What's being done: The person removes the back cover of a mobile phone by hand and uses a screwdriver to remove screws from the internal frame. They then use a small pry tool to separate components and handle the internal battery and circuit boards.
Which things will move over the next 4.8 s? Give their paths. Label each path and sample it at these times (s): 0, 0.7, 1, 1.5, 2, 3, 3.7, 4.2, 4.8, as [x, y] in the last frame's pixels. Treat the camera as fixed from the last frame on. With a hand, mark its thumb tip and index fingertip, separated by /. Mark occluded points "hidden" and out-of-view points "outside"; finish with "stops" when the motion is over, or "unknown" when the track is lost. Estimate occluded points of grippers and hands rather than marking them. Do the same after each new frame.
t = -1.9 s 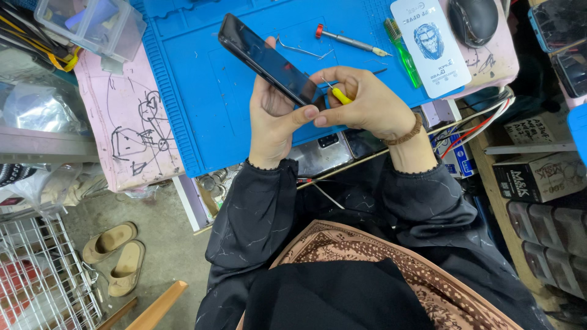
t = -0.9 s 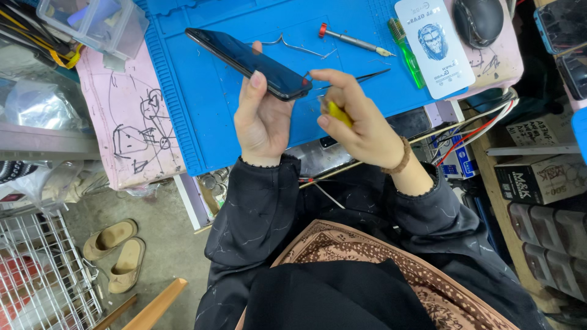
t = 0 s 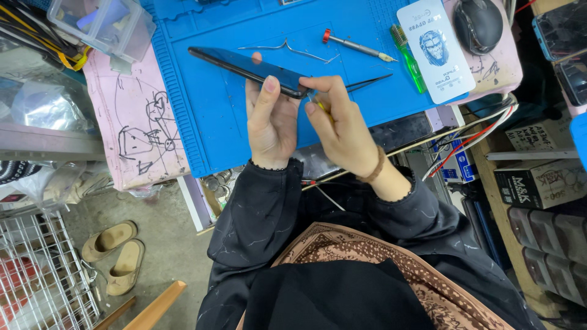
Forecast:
black smartphone: [249, 72] [258, 69] [255, 70] [256, 71] [257, 70] [259, 83] [249, 79] [258, 76] [260, 78]
black phone back cover: [251, 69] [260, 67] [256, 67] [257, 68] [258, 68] [259, 80] [250, 76] [259, 75] [260, 76]
yellow pry tool: [324, 110] [331, 116] [335, 118] [333, 116] [330, 114] [327, 117] [337, 123] stops
left hand: [270, 79]/[261, 51] [284, 86]/[267, 50] [288, 85]/[255, 50] [289, 87]/[256, 51] [307, 98]/[261, 48] [302, 91]/[249, 59] [261, 84]/[247, 55] [247, 80]/[269, 53] [269, 90]/[264, 52]
right hand: [310, 105]/[306, 84] [320, 105]/[315, 88] [318, 115]/[312, 82] [317, 112]/[314, 85] [317, 111]/[314, 83] [311, 111]/[318, 84] [319, 123]/[316, 89] [313, 118]/[307, 87] [315, 122]/[312, 93]

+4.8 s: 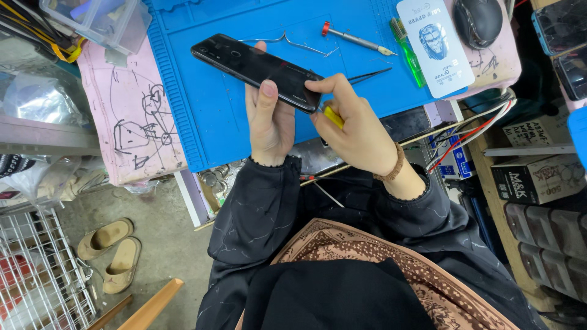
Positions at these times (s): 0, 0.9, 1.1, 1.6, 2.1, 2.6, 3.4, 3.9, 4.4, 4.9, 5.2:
black smartphone: [258, 72] [266, 68] [265, 67] [262, 70] [258, 71] [252, 77] [256, 79] [258, 83] [251, 91] [263, 94] [260, 85]
black phone back cover: [259, 71] [268, 66] [267, 66] [264, 69] [260, 69] [254, 74] [258, 76] [260, 80] [252, 87] [265, 89] [261, 82]
yellow pry tool: [333, 116] [338, 106] [337, 106] [334, 115] [330, 116] hidden hidden hidden [341, 122] [343, 120] [347, 120]
left hand: [267, 85]/[262, 47] [317, 113]/[271, 44] [317, 114]/[270, 42] [314, 114]/[263, 42] [311, 116]/[259, 46] [309, 120]/[260, 49] [313, 118]/[250, 56] [322, 111]/[250, 65] [320, 104]/[240, 72] [324, 104]/[247, 75] [325, 109]/[250, 68]
right hand: [314, 117]/[311, 87] [322, 111]/[314, 90] [323, 113]/[312, 91] [321, 119]/[309, 85] [316, 119]/[307, 97] [317, 115]/[304, 99] [327, 120]/[312, 100] [322, 114]/[315, 107] [319, 111]/[312, 100] [323, 113]/[314, 98] [319, 114]/[310, 101]

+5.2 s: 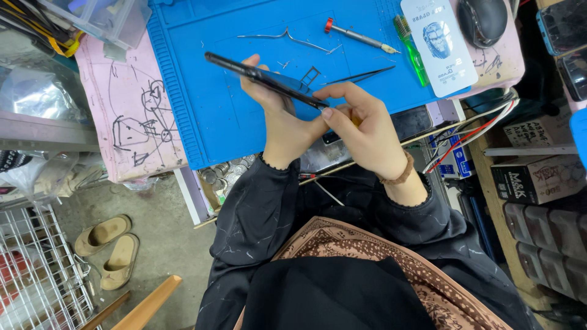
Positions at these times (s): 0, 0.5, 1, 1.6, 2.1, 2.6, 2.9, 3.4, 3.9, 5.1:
black smartphone: [267, 81] [266, 73] [240, 52] [271, 56] [280, 60] [280, 66] [278, 70] [280, 73] [276, 75] [235, 71]
black phone back cover: [269, 78] hidden hidden hidden hidden hidden hidden [292, 88] [287, 93] [288, 71]
yellow pry tool: [354, 119] [345, 120] [299, 86] hidden hidden [314, 94] stops
left hand: [332, 108]/[257, 63] [324, 111]/[250, 52] [278, 112]/[223, 47] [279, 120]/[239, 46] [274, 121]/[243, 49] [269, 118]/[251, 55] [264, 121]/[252, 57] [261, 119]/[253, 59] [260, 116]/[255, 59] [232, 89]/[250, 70]
right hand: [326, 111]/[317, 98] [327, 123]/[320, 94] [298, 95]/[288, 65] [295, 73]/[296, 14] [297, 76]/[311, 33] [294, 81]/outside [297, 82]/[291, 22] [298, 79]/[299, 33] [303, 79]/[287, 21] [308, 54]/[288, 22]

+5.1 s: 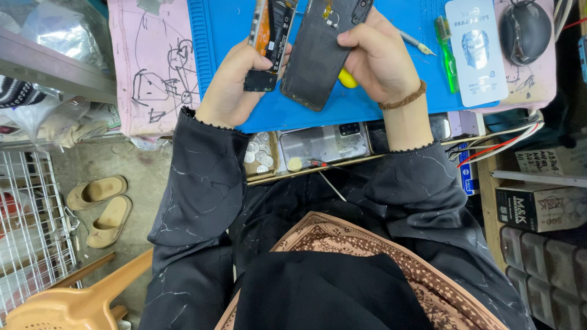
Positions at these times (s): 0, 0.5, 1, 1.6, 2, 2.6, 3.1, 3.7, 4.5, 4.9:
black smartphone: [270, 41] [263, 45] [265, 49] [262, 50] [262, 46] [260, 43] [257, 42] [259, 47] [256, 51] [257, 51]
left hand: [263, 58]/[284, 43] [262, 61]/[286, 51] [259, 68]/[287, 57] [258, 69]/[283, 55] [260, 68]/[285, 55] [258, 67]/[282, 51] [256, 67]/[282, 54] [257, 74]/[282, 54] [256, 79]/[281, 59] [258, 79]/[282, 58]
right hand: [347, 36]/outside [350, 31]/outside [342, 51]/[339, 35] [302, 105]/[302, 99] [311, 75]/[319, 71] [304, 38]/[309, 37] [342, 11]/[343, 14] [343, 25]/[345, 24] [332, 20]/[326, 4] [319, 11]/[332, 10]

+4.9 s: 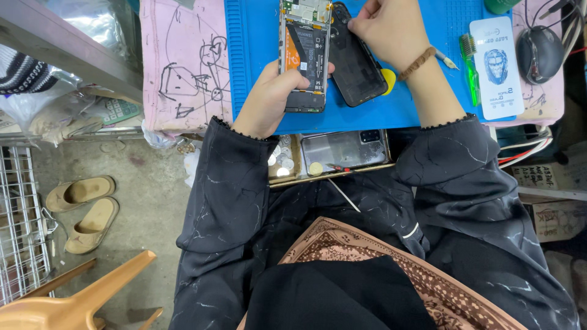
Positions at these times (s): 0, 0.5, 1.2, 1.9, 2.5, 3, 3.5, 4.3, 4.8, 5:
black smartphone: [305, 54] [305, 54] [306, 52] [311, 46] [348, 41] [355, 39] [359, 29] stops
black phone back cover: [355, 58] [355, 58] [355, 58] [356, 62] [366, 62] [359, 61] [362, 53] [367, 53] [367, 53] [363, 59]
left hand: [302, 81]/[327, 63] [302, 81]/[328, 64] [303, 80]/[326, 61] [304, 71]/[318, 59] [333, 58]/[335, 59] [343, 49]/[335, 54] [347, 48]/[343, 54] [352, 39]/[337, 56] [351, 36]/[333, 51] [349, 38]/[330, 54]
right hand: [351, 23]/[365, 24] [360, 11]/[363, 12] [355, 22]/[358, 9] [373, 27]/[373, 1] [402, 44]/[403, 29] [382, 46]/[389, 43] [380, 48]/[381, 40] [384, 44]/[386, 39] [385, 45]/[388, 36] [378, 51]/[383, 42]

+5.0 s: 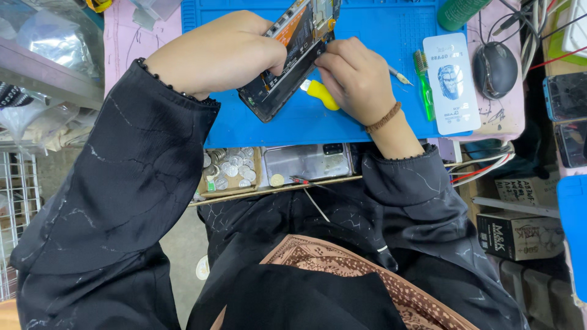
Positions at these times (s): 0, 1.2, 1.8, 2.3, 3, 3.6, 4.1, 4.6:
black smartphone: [288, 52] [290, 51] [291, 50] [303, 52] [283, 51] [279, 57] [276, 55] [284, 62]
left hand: [274, 60]/[262, 75] [282, 58]/[271, 71] [283, 57]/[280, 68] [293, 63]/[291, 74] [272, 59]/[270, 70] [270, 63]/[266, 73] [265, 66]/[264, 73] [273, 71]/[273, 77]
right hand: [320, 69]/[321, 62] [323, 73]/[321, 68] [334, 71]/[330, 58] [313, 71]/[326, 53] [318, 68]/[312, 59] [313, 77]/[317, 69] [332, 57]/[333, 49] [323, 68]/[318, 66]

